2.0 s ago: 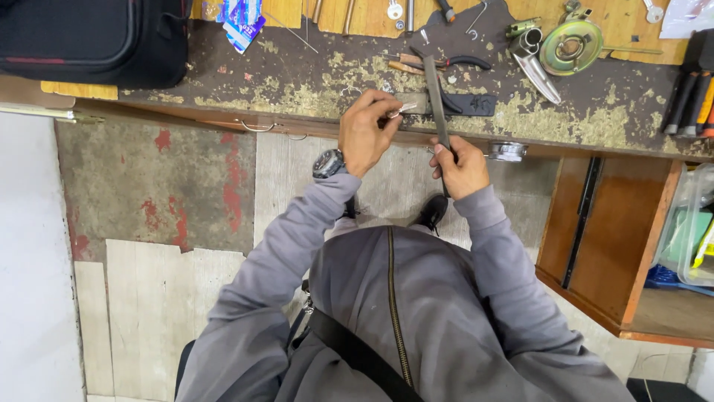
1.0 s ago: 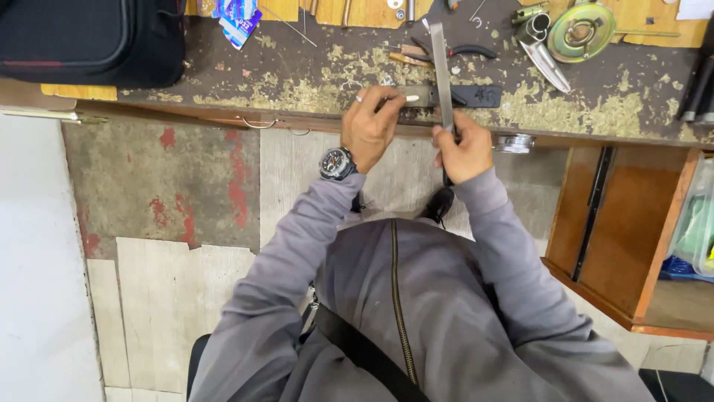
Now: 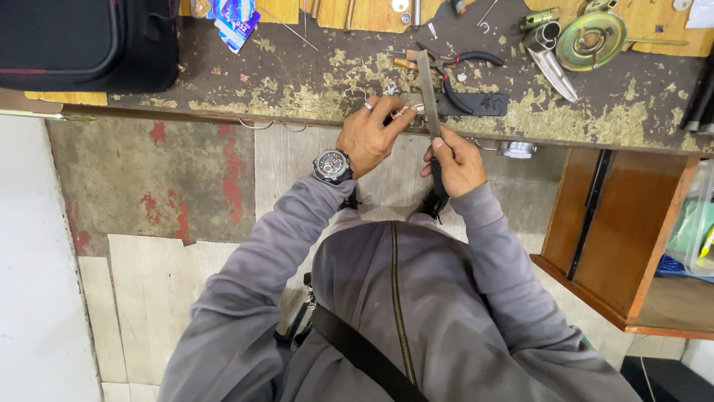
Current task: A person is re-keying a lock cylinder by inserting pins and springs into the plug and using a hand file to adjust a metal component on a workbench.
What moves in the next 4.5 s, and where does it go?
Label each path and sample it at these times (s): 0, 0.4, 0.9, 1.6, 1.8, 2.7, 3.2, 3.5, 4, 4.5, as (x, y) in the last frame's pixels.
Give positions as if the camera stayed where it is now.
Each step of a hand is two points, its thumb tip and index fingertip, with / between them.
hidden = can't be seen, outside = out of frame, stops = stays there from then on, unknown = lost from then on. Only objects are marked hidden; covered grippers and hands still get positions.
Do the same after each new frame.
flat hand file with black handle: (431, 109) (429, 109) (428, 108) (427, 108) (427, 108) (427, 99) (433, 118) (477, 80) (430, 99) (425, 93)
left hand: (401, 118)/(412, 110) (400, 119)/(415, 110) (400, 119)/(417, 109) (401, 118)/(416, 110) (401, 118)/(417, 108) (411, 104)/(418, 104) (409, 108)/(418, 107) (414, 105)/(418, 103) stops
right hand: (439, 138)/(428, 123) (437, 140)/(436, 118) (436, 135)/(437, 112) (434, 135)/(436, 112) (434, 135)/(436, 112) (436, 128)/(437, 103) (440, 149)/(441, 123) (476, 122)/(478, 104) (440, 128)/(438, 99) (434, 121)/(431, 93)

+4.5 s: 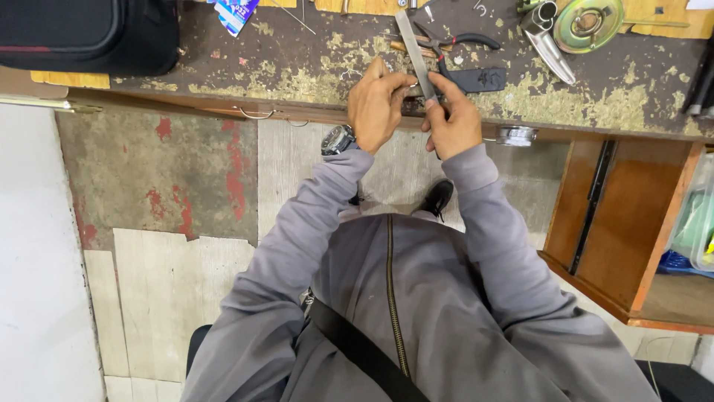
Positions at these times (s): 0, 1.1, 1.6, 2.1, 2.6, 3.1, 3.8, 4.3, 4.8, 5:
flat hand file with black handle: (422, 74) (419, 78) (427, 108) (477, 71) (455, 45) (515, 65) (412, 77) (385, 77) (378, 75) (372, 73)
small silver key: (411, 86) (408, 89) (407, 89) (409, 89) (405, 105) (395, 108) (350, 83) (365, 91) stops
black-handled pliers: (443, 48) (443, 48) (443, 48) (443, 48) (455, 35) (510, 60) (509, 74) stops
left hand: (407, 84)/(413, 80) (409, 86)/(412, 85) (409, 85)/(403, 87) (410, 88)/(406, 86) (406, 105)/(405, 102) (391, 106)/(391, 104) (344, 87)/(350, 84) (362, 95)/(365, 91) stops
right hand: (431, 102)/(429, 74) (434, 119)/(433, 89) (441, 151)/(443, 121) (470, 127)/(463, 124) (465, 68)/(473, 63) (515, 92)/(523, 89) (410, 126)/(411, 104) (396, 111)/(399, 82) (390, 109)/(390, 84) (385, 109)/(385, 85)

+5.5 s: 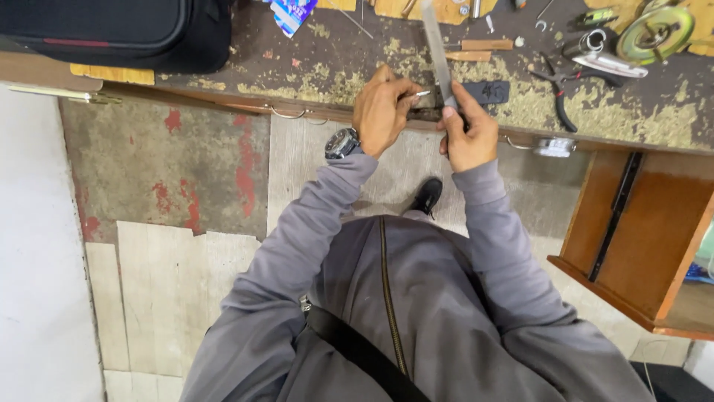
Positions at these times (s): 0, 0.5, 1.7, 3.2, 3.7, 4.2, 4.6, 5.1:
flat hand file with black handle: (441, 67) (435, 95) (432, 104) (430, 76) (429, 80) (425, 79) (426, 80) (434, 82)
right hand: (448, 108)/(455, 82) (441, 137)/(448, 110) (446, 148)/(445, 125) (441, 103)/(442, 83) (445, 111)/(444, 90) (444, 115)/(437, 94) (443, 114)/(438, 91) (446, 113)/(443, 91)

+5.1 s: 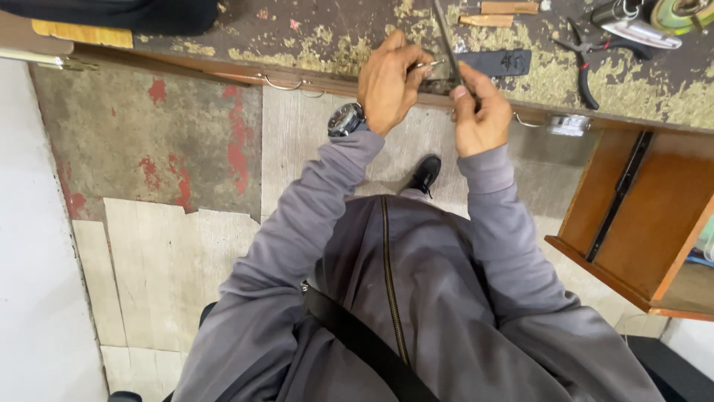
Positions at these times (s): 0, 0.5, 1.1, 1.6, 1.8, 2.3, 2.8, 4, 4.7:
flat hand file with black handle: (450, 54) (440, 42) (437, 45) (441, 47) (487, 43) (443, 37) (457, 39) (427, 31) (446, 46)
right hand: (461, 89)/(458, 64) (456, 89)/(453, 66) (455, 92)/(452, 62) (465, 90)/(457, 66) (496, 79)/(497, 53) (460, 74)/(456, 47) (466, 83)/(469, 50) (451, 103)/(449, 53) (457, 82)/(457, 50)

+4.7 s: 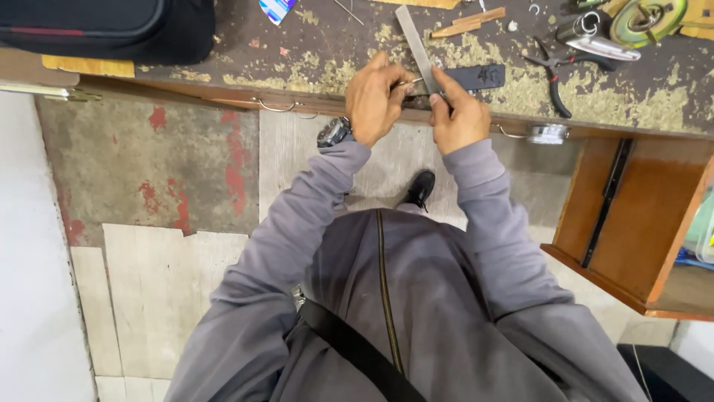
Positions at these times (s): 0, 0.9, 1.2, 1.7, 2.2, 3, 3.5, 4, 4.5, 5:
flat hand file with black handle: (424, 65) (434, 69) (422, 62) (419, 54) (419, 57) (434, 94) (418, 61) (412, 57) (424, 82) (426, 63)
right hand: (437, 97)/(435, 68) (445, 110)/(440, 85) (443, 97)/(433, 71) (440, 93)/(434, 66) (435, 97)/(432, 71) (446, 126)/(447, 98) (440, 102)/(430, 74) (436, 96)/(426, 70) (440, 118)/(434, 91) (442, 86)/(428, 61)

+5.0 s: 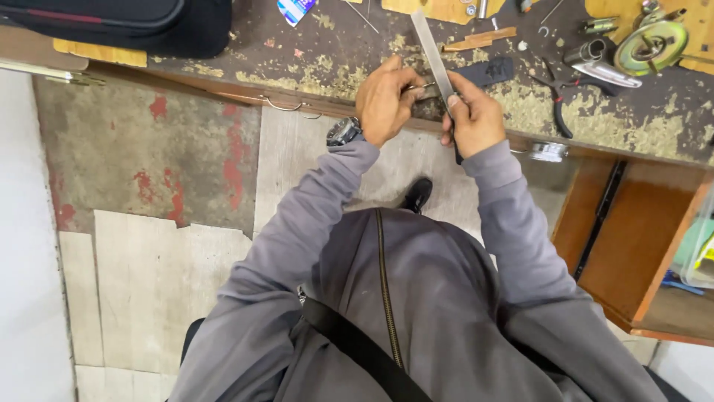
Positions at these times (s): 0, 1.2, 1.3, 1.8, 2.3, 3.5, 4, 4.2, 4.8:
flat hand file with black handle: (440, 74) (430, 71) (432, 72) (426, 71) (443, 61) (430, 73) (424, 67) (433, 89) (432, 65)
right hand: (454, 98)/(441, 72) (448, 105)/(441, 79) (449, 105)/(442, 80) (445, 106)/(439, 82) (458, 82)/(446, 66) (450, 112)/(442, 81) (443, 110)/(432, 75) (436, 109)/(441, 95) (452, 103)/(446, 87)

